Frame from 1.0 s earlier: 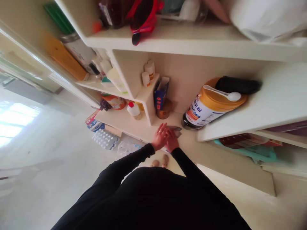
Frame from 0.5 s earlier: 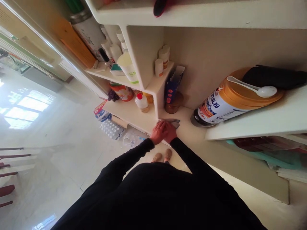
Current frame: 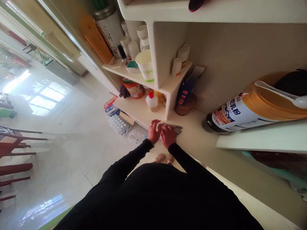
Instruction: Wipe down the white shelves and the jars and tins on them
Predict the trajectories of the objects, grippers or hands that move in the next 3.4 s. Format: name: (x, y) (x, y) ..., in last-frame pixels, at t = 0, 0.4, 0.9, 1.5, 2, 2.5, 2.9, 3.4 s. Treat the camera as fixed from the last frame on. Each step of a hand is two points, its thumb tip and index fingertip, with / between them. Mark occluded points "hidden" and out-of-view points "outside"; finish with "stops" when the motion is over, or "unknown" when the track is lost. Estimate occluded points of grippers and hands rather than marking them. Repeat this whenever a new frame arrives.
grey cleaning cloth: (173, 129) (182, 142) (189, 145) (189, 144) (188, 143) (188, 143) (190, 143) (201, 133)
small white bottle with red cap: (153, 101) (151, 100) (149, 111) (190, 120) (196, 113) stops
left hand: (161, 125)/(161, 120) (158, 105)/(146, 97) (156, 115)/(147, 107) (194, 128)/(188, 114) (202, 120)/(193, 107) (204, 120)/(195, 107) (197, 122)/(190, 109) (196, 121)/(192, 111)
right hand: (162, 133)/(159, 127) (178, 149)/(172, 147) (184, 152)/(180, 149) (184, 151)/(179, 148) (183, 151)/(179, 146) (183, 150)/(179, 147) (184, 148)/(181, 142) (189, 131)/(196, 123)

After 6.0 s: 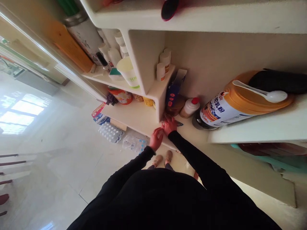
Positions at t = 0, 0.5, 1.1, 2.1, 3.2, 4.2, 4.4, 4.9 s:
grey cleaning cloth: (173, 122) (162, 147) (166, 129) (239, 148) (209, 150) (139, 126) (154, 132) (149, 129)
left hand: (163, 133)/(163, 130) (163, 128)/(165, 126) (172, 133)/(174, 130) (234, 154)/(250, 141) (203, 158)/(217, 157) (138, 133)/(140, 124) (159, 139)/(161, 130) (152, 131)/(153, 122)
right hand: (162, 123)/(163, 116) (160, 146)/(158, 140) unknown

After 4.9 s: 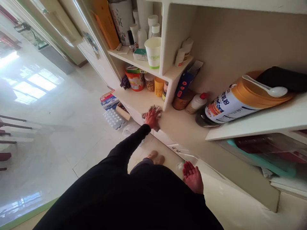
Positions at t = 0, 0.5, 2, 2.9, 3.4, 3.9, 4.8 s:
grey cleaning cloth: (153, 116) (157, 111) (148, 104) (126, 100) (116, 94) (126, 98) (122, 98)
left hand: (156, 119)/(158, 111) (161, 112)/(164, 105) (128, 100)/(128, 96) (125, 107)/(122, 102) (115, 112)/(113, 110) (128, 102)/(126, 97) (118, 97)/(120, 93)
right hand: (195, 164)/(188, 162) (193, 161)/(188, 158) (140, 104)/(146, 100) (124, 107)/(122, 101) (117, 101)/(113, 95) (126, 103)/(124, 99) (135, 112)/(134, 106)

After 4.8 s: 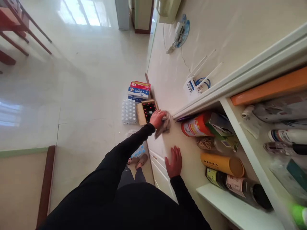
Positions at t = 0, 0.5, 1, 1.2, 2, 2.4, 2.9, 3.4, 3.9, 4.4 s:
grey cleaning cloth: (164, 123) (174, 112) (167, 113) (163, 114) (204, 220) outside outside hidden hidden hidden
left hand: (162, 119)/(167, 115) (171, 113)/(177, 110) unknown
right hand: (167, 155)/(171, 148) (164, 157)/(171, 147) (164, 155)/(170, 145) (163, 153)/(169, 143) (190, 205)/(209, 207) unknown

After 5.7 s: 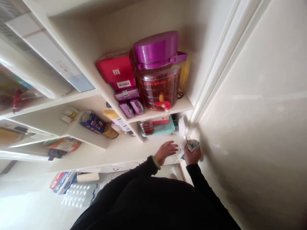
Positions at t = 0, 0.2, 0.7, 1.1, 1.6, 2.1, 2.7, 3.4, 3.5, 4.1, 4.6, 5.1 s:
grey cleaning cloth: (189, 146) (185, 141) (181, 135) (178, 140) (180, 149) (183, 149) (172, 152) (156, 157) (156, 159) (162, 161) (162, 158) (147, 122)
red and white box: (116, 68) (116, 68) (116, 68) (116, 68) (116, 68) (122, 70) (109, 70) (137, 145) (136, 148) (126, 155) (131, 149) (109, 163)
left hand: (177, 145)/(175, 142) (168, 145)/(166, 143) (166, 142)/(164, 141) (157, 136)/(155, 131) (124, 95)/(121, 74) (119, 77)/(116, 61) (114, 96)/(109, 78) (124, 164)/(117, 151) (123, 164)/(115, 148) (124, 159)/(121, 161) (131, 154)/(125, 156) (130, 111)/(129, 92)
right hand: (185, 147)/(190, 145) (183, 139)/(185, 137) (175, 132)/(178, 133) (172, 133)/(176, 135) (177, 138)/(183, 142) (184, 139)/(187, 141) (169, 142)/(172, 139) (152, 135)/(150, 134) (151, 138)/(150, 135) (162, 144)/(160, 147) (164, 143)/(160, 144) (146, 117)/(146, 107)

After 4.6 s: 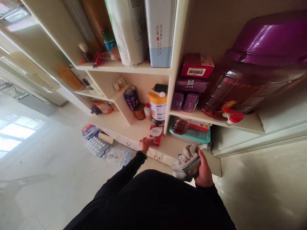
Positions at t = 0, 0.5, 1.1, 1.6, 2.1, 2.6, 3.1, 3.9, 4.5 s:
grey cleaning cloth: (188, 162) (205, 122) (205, 121) (195, 130) (195, 136) (191, 133) (189, 135) (170, 146) (163, 150)
red and white box: (155, 135) (164, 145) stops
stack of magenta and purple medicine boxes: (194, 75) (194, 75) (202, 72) (199, 72) (202, 91) (200, 90) (195, 97) (147, 138) (155, 131)
left hand: (152, 139)/(146, 138) (190, 102)/(204, 80) (190, 88)/(206, 67) (194, 83)/(207, 64) (189, 110)/(212, 100) (181, 89)/(178, 79) (176, 101)/(171, 93) (140, 141)/(140, 139) unknown
right hand: (199, 149)/(191, 147) (212, 117)/(211, 105) (218, 108)/(216, 95) (211, 115)/(206, 107) (231, 107)/(200, 103) (219, 104)/(191, 102) (197, 118)/(195, 109) unknown

